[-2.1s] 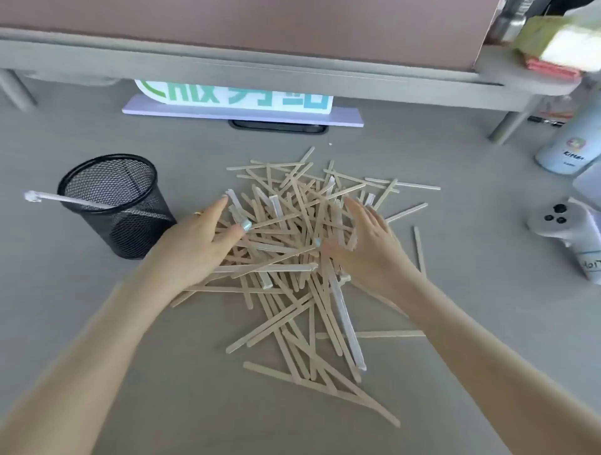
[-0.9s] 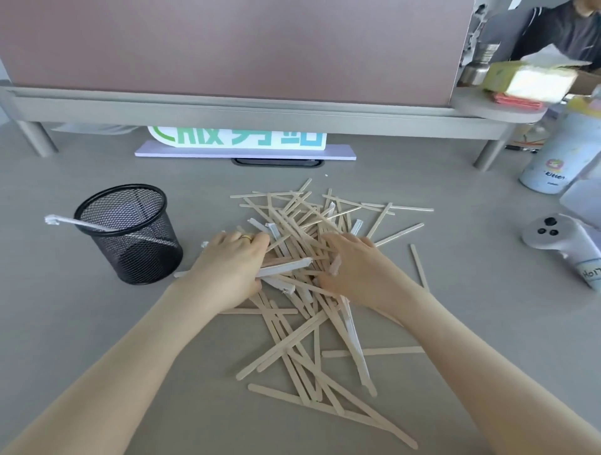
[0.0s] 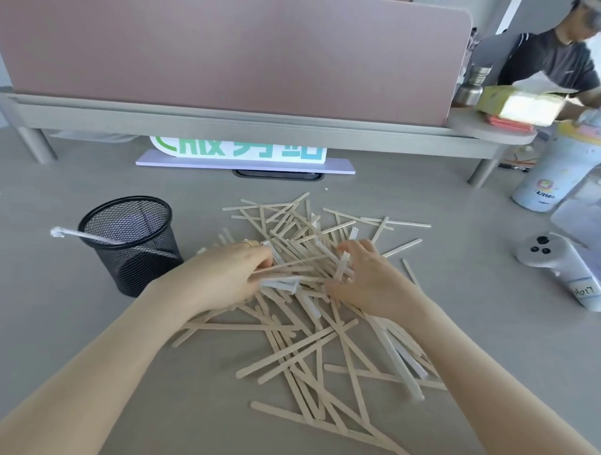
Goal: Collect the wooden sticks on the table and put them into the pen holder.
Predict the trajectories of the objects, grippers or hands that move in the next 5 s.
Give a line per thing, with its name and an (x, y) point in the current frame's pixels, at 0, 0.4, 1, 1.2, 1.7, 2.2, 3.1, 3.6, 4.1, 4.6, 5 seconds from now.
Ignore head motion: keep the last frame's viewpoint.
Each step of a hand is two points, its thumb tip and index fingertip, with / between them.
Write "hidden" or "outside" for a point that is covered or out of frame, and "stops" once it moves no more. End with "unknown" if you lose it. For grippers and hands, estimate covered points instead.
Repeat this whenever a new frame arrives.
bunch of wooden sticks: (254, 277) (251, 275) (233, 276) (231, 279) (238, 273) (245, 188) (226, 200) (214, 219) (37, 169) (76, 194) (99, 219)
bunch of wooden sticks: (343, 277) (349, 274) (360, 274) (347, 274) (343, 265) (332, 189) (288, 225) (289, 247) (184, 137) (125, 198) (122, 218)
left hand: (263, 274)/(268, 268) (263, 278)/(271, 266) (227, 297)/(264, 269) (223, 292)/(259, 274) (248, 270)/(266, 261) (256, 200)/(241, 226) (251, 199)/(253, 228) (247, 197)/(235, 222) (49, 114)/(86, 149) (91, 159)/(91, 169) (22, 127)/(42, 136)
right hand: (324, 282)/(333, 242) (331, 281)/(333, 262) (359, 252)/(351, 244) (328, 273)/(334, 257) (330, 263)/(348, 268) (320, 205)/(338, 225) (259, 218)/(274, 248) (267, 218)/(294, 239) (180, 79)/(190, 120) (113, 204)/(144, 206) (169, 218)/(164, 194)

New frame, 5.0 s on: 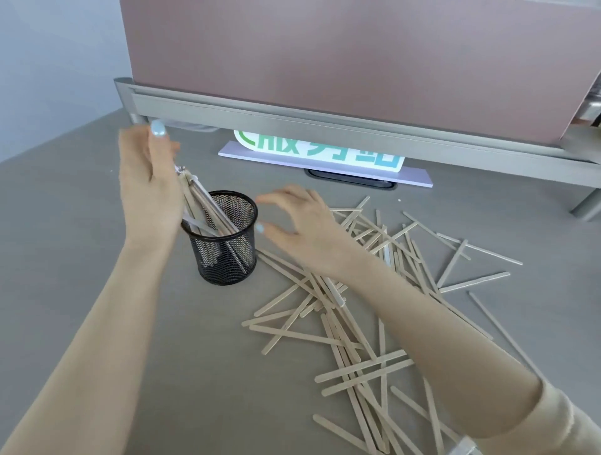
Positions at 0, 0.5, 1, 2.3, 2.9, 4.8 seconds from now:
bunch of wooden sticks: hidden (324, 273) (329, 283) (316, 288) (329, 278) (329, 266)
bunch of wooden sticks: hidden (388, 287) (392, 286) (405, 278) (416, 263) (436, 267)
left hand: (155, 125)/(166, 132) (346, 258)/(342, 223) (347, 300)/(334, 236) (321, 295)/(323, 278) (313, 277)/(319, 272) (343, 191)/(330, 239)
right hand: (258, 218)/(253, 194) (392, 273)/(397, 240) (373, 297)/(397, 252) (404, 283)/(415, 278) (416, 271)/(430, 290) (413, 229)/(426, 265)

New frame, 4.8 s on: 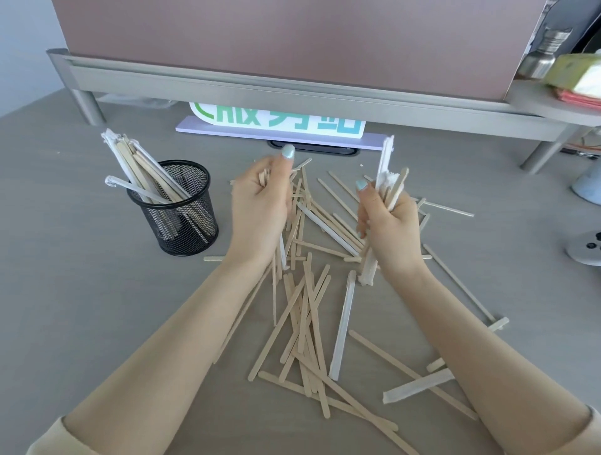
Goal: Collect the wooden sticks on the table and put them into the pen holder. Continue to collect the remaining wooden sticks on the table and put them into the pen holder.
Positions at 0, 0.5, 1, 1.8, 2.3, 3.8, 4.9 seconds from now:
bunch of wooden sticks: (277, 220) hidden hidden (149, 179) (155, 182) stops
bunch of wooden sticks: (381, 216) hidden hidden (185, 171) stops
bunch of wooden sticks: hidden hidden hidden (297, 322) (297, 322) (307, 293) (301, 269)
bunch of wooden sticks: hidden hidden hidden hidden (412, 300) (423, 312) (396, 312)

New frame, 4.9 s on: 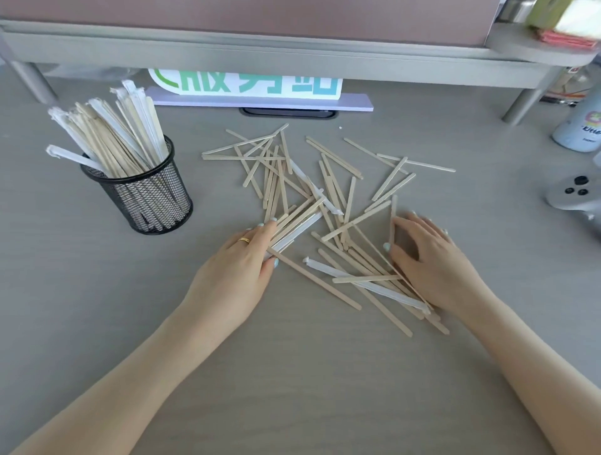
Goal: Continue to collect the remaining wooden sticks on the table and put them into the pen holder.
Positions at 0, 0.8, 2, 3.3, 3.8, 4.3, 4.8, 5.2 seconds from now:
bunch of wooden sticks: (282, 236) (281, 243) (279, 233) (257, 216) (245, 161) (216, 99) (234, 144) (257, 149)
bunch of wooden sticks: (380, 272) (359, 255) (360, 240) (348, 232) (341, 182) (356, 123) (332, 181) (322, 167)
left hand: (272, 250)/(275, 209) (281, 254)/(280, 214) (272, 250)/(264, 231) (259, 221)/(240, 230) (260, 168)/(232, 192) (248, 108)/(239, 148) (261, 140)/(257, 154) (280, 149)/(282, 157)
right hand: (388, 243)/(391, 217) (353, 262)/(355, 222) (359, 253)/(366, 241) (343, 254)/(352, 245) (329, 192)/(360, 211) (313, 107)/(337, 159) (306, 145)/(332, 182) (291, 88)/(278, 127)

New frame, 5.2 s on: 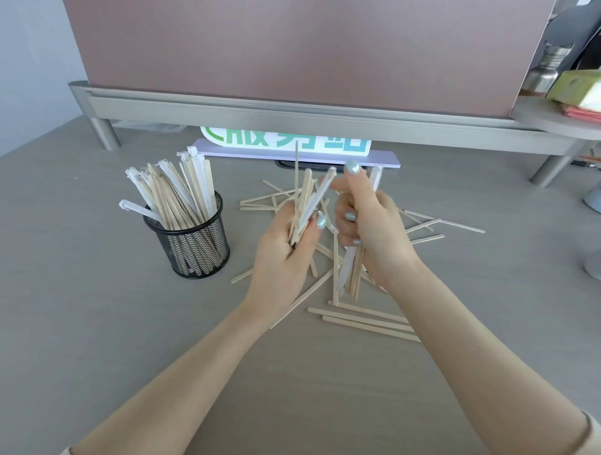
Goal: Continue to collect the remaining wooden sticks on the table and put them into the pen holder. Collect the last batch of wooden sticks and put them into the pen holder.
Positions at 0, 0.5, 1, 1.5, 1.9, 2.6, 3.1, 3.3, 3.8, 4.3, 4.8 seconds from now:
bunch of wooden sticks: (302, 216) (320, 232) (307, 231) (300, 230) (254, 221) (116, 166) (106, 180) (122, 183) (172, 197) stops
bunch of wooden sticks: (361, 235) (367, 196) (381, 171) (385, 169) (390, 201) (334, 168) (205, 175) (203, 184) (208, 189) stops
left hand: (321, 214)/(325, 224) (340, 233)/(327, 251) (326, 221)/(318, 245) (320, 219)/(310, 241) (278, 193)/(271, 220) (48, 76)/(87, 131) (13, 112)/(49, 145) (29, 112)/(77, 145) (143, 142)/(156, 143) (145, 133)/(141, 111) (305, 191)/(297, 178)
right hand: (336, 164)/(321, 194) (348, 135)/(351, 177) (309, 151)/(309, 160) (348, 124)/(338, 164) (391, 156)/(386, 189) (329, 146)/(329, 164) (191, 169)/(209, 188) (186, 185)/(209, 201) (214, 159)/(213, 173) (282, 185)/(276, 177) (429, 201)/(422, 198)

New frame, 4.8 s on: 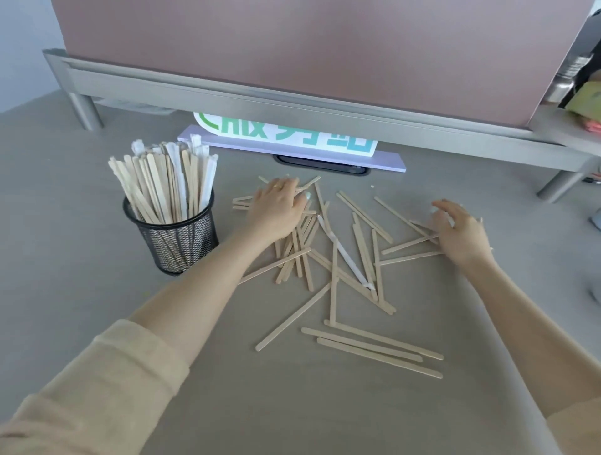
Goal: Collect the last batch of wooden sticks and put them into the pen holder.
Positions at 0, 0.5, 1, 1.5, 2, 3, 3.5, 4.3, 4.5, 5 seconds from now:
bunch of wooden sticks: (296, 246) (291, 265) (290, 303) (295, 291) (279, 277) (271, 273) (257, 281) (251, 284) (257, 267) (262, 240)
bunch of wooden sticks: (364, 251) (349, 264) (357, 287) (355, 275) (362, 273) (364, 262) (355, 255) (354, 271) (361, 275) (381, 265)
left hand: (305, 192)/(296, 177) (305, 215)/(304, 208) (303, 328)/(277, 243) (314, 318)/(287, 243) (284, 297)/(277, 251) (258, 285)/(259, 278) (255, 281)/(260, 267) (250, 294)/(255, 292) (243, 296)/(251, 284) (254, 254)/(250, 252)
right hand: (437, 212)/(429, 207) (364, 241)/(368, 220) (349, 398)/(354, 279) (310, 353)/(318, 264) (339, 303)/(350, 263) (359, 272)/(378, 264) (363, 257)/(364, 241) (358, 257)/(351, 238) (364, 258)/(357, 245) (372, 243)/(373, 253)

